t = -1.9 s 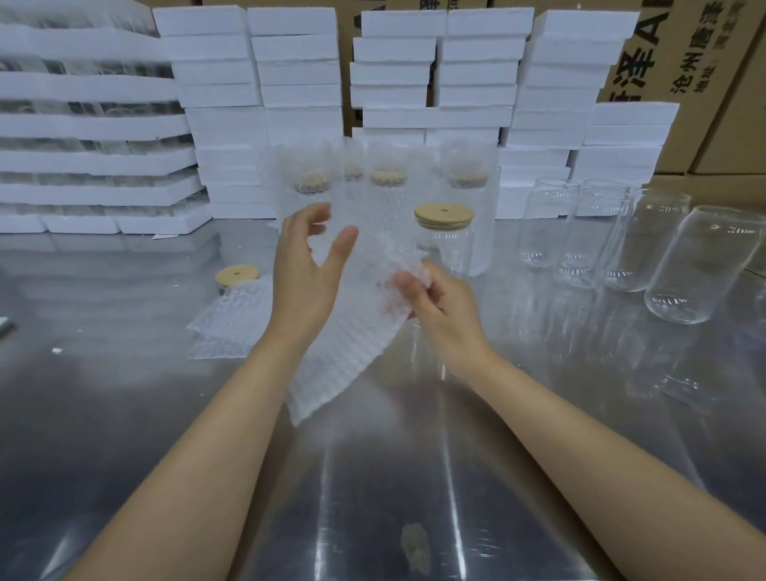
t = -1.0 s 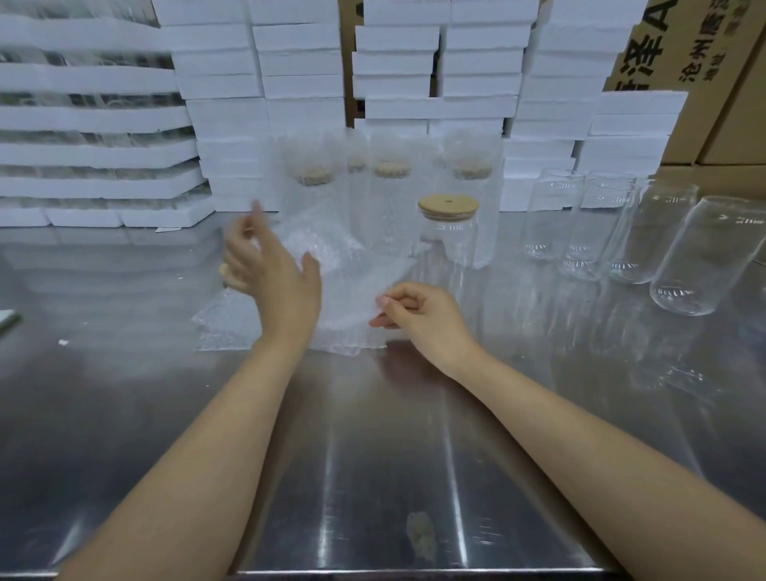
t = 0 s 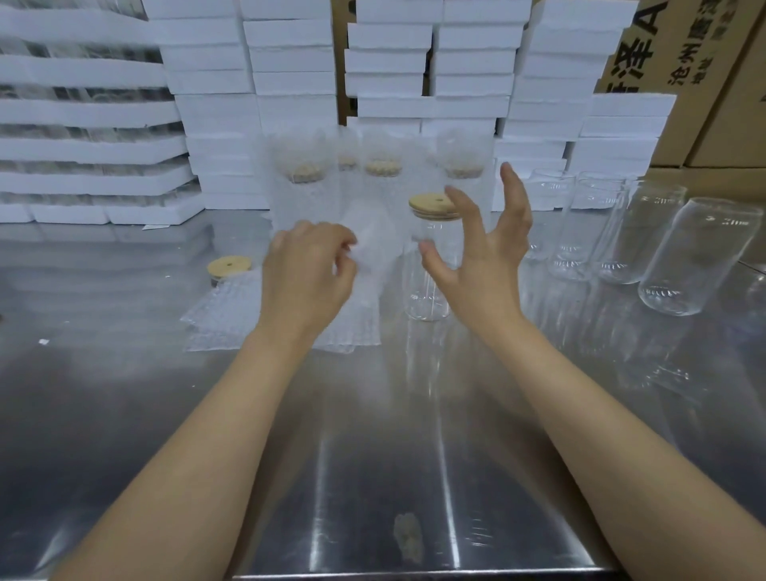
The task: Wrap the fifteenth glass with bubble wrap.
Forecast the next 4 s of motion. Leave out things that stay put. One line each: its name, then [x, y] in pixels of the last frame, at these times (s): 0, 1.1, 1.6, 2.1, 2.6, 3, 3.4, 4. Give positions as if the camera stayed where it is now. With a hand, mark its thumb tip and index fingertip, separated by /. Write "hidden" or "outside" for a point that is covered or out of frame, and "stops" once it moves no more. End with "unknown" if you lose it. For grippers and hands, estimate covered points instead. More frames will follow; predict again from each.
clear glass with wooden lid: [431, 254] [428, 249] [417, 260] [427, 270] [429, 270] [417, 283] [432, 270] [423, 266]
bubble wrap bag: [353, 264] [335, 282] [343, 276] [343, 284] [361, 291] [375, 310] [395, 298] [384, 291]
left hand: [336, 250]/[348, 240] [356, 288]/[364, 279] [373, 248]/[373, 258] [359, 300]/[415, 234] [438, 308]/[416, 220] [424, 317]/[400, 219] [442, 311]/[389, 195] [417, 300]/[378, 188]
right hand: [424, 240]/[446, 193] [457, 205]/[493, 217] [426, 236]/[487, 242] [461, 237]/[486, 273] [462, 232]/[486, 259] [435, 237]/[472, 254] [459, 223]/[489, 235] [455, 219]/[476, 236]

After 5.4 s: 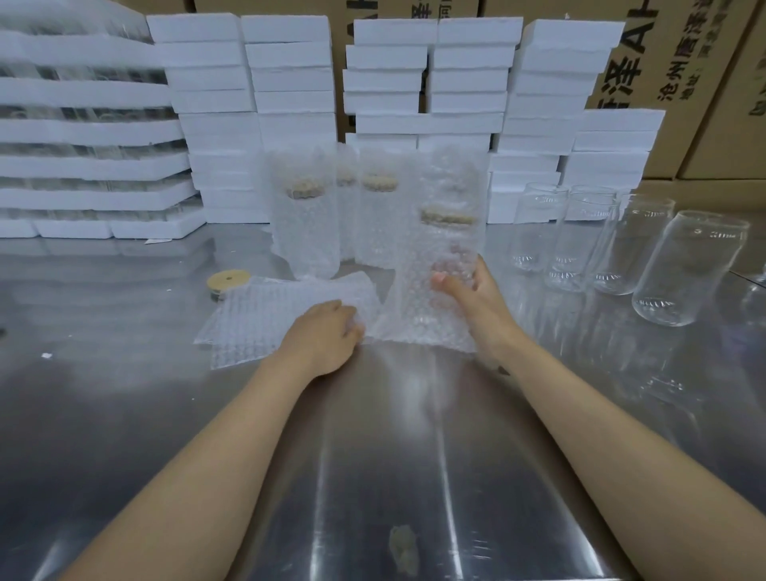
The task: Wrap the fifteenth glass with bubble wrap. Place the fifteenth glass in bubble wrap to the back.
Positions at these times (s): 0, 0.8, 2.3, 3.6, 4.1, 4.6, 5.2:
clear glass with wooden lid: [440, 273] [426, 286] [394, 265] [393, 256] [419, 230] [411, 229] [410, 229]
bubble wrap bag: [438, 254] [423, 262] [392, 246] [394, 241] [419, 221] [411, 217] [410, 219]
bubble wrap bag: [281, 311] [249, 327] stops
bubble wrap bag: [257, 349] [239, 359] stops
left hand: [359, 319]/[352, 303] [392, 289]/[390, 283] [422, 324]/[397, 274] [428, 285]/[391, 263] [398, 242]/[392, 231] [409, 237]/[376, 222] [405, 325]/[412, 324]
right hand: [428, 276]/[441, 249] [455, 247]/[429, 256] [435, 304]/[423, 302] [423, 263]/[425, 252] [402, 241]/[436, 224] [409, 242]/[436, 223] [484, 287]/[489, 291]

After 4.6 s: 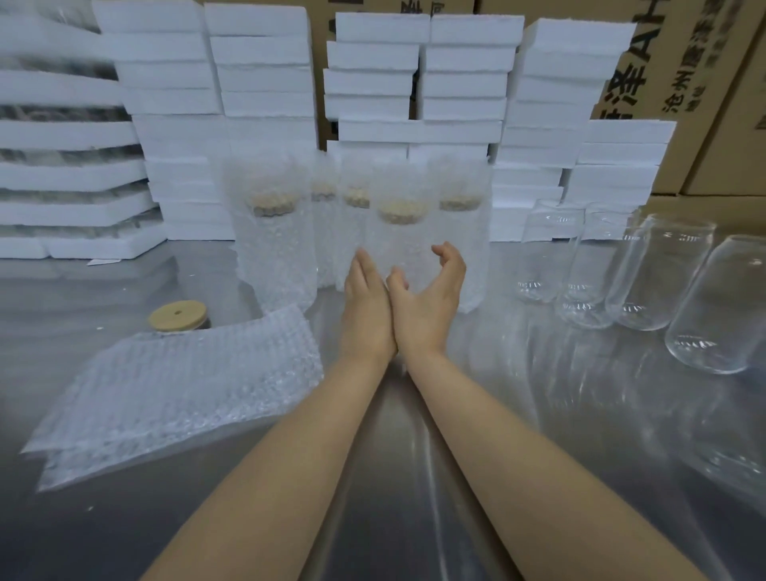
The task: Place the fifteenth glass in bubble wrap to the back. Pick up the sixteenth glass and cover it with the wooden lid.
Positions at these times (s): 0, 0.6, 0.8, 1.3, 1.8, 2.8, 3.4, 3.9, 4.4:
clear drinking glass: [724, 305] [724, 305] [724, 305] [734, 298] [581, 313] [376, 341] [376, 339] [385, 321] [387, 343]
round wooden lid: [178, 316] [178, 316] [178, 316] [178, 316] [178, 316] [178, 313] [174, 237] [290, 231] [387, 266]
left hand: [400, 265]/[360, 245] [395, 380]/[405, 377] [396, 382]/[407, 388] [396, 376]/[415, 384] [379, 354]/[395, 352] [202, 327]/[180, 316] [187, 229]/[166, 244] [257, 215]/[296, 220] [385, 290]/[398, 252]
right hand: [399, 269]/[432, 247] [495, 330]/[503, 338] [644, 314]/[700, 313] [689, 301]/outside [532, 321]/[607, 309] [349, 374]/[392, 311] [349, 374]/[391, 307] [363, 373]/[410, 288] [357, 375]/[402, 298]

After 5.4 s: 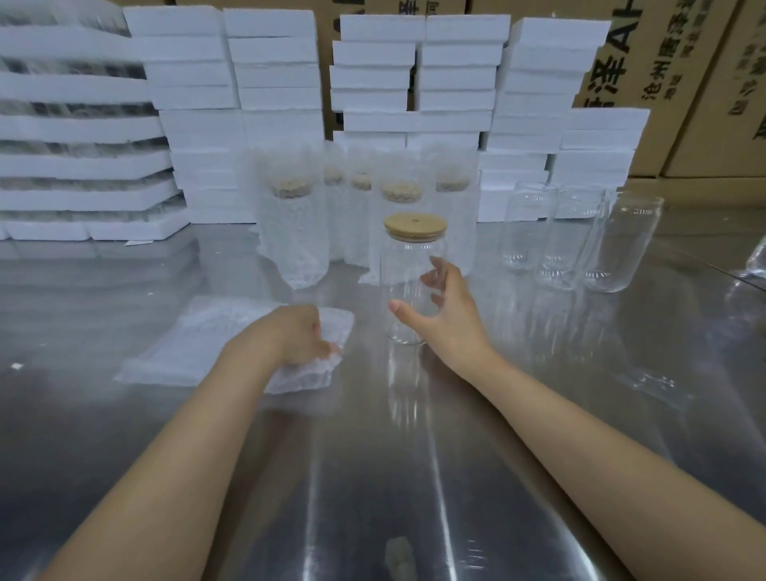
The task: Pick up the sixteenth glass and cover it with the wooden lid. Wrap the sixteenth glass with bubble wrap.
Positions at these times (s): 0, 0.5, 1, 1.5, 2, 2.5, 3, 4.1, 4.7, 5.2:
clear drinking glass: [410, 285] [412, 283] [412, 283] [412, 283] [414, 284] [458, 261] [413, 278] [417, 280] [384, 291] [372, 272]
round wooden lid: [414, 225] [416, 225] [416, 225] [416, 225] [421, 225] [518, 241] [478, 264] [475, 271] [440, 283] [372, 216]
bubble wrap bag: [233, 341] [284, 308] [312, 304] [308, 249] [280, 294] [287, 294] [312, 308] [354, 296] [342, 300] [371, 255]
left hand: [336, 346]/[317, 336] [323, 278]/[328, 289] [377, 269]/[361, 283] [279, 256]/[280, 260] [338, 349]/[314, 339] [347, 314]/[349, 305] [330, 274]/[338, 277] [424, 324]/[437, 235] [376, 333]/[390, 236] [409, 271]/[321, 203]
right hand: [389, 302]/[429, 257] [411, 281]/[460, 225] [354, 327]/[369, 323] [414, 282]/[414, 250] [393, 271]/[421, 224] [483, 235]/[520, 250] [424, 261]/[483, 273] [430, 257]/[476, 284] [402, 276]/[415, 257] [464, 239]/[462, 210]

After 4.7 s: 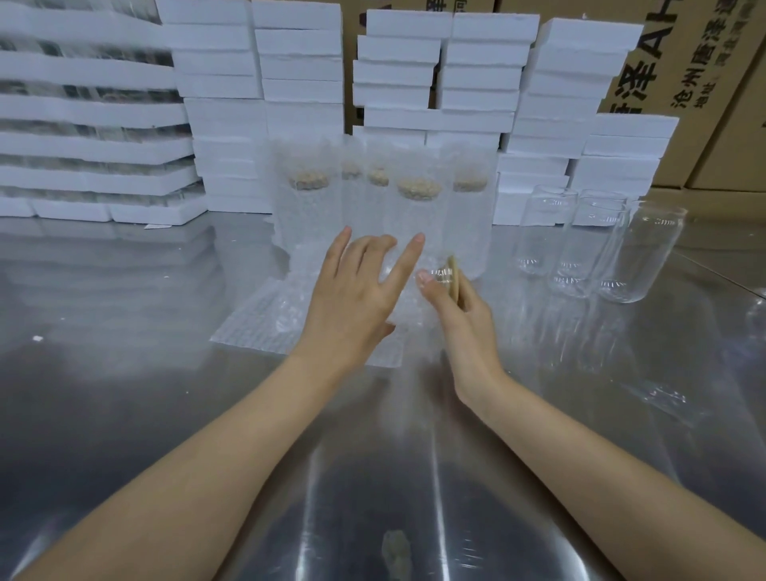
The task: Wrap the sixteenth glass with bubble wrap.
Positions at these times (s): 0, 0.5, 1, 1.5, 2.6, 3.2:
clear drinking glass: [395, 287] [384, 268] [405, 307] [443, 288] [396, 268] [358, 234]
round wooden lid: [452, 283] [388, 212] [412, 229] [449, 229] [387, 211] [359, 186]
bubble wrap bag: [353, 294] [385, 250] [408, 277] [445, 266] [404, 244] [360, 221]
bubble wrap bag: [281, 326] [281, 326] [281, 326] [314, 306] [241, 326] [241, 326]
left hand: [384, 329]/[404, 233] [421, 268]/[338, 197] [372, 219]/[409, 230] [347, 323]/[334, 301] [428, 304]/[390, 267] [381, 254]/[320, 222]
right hand: [415, 273]/[429, 255] [479, 239]/[478, 210] [399, 294]/[419, 258] [444, 283]/[465, 256] [446, 263]/[453, 236] [375, 277]/[383, 249]

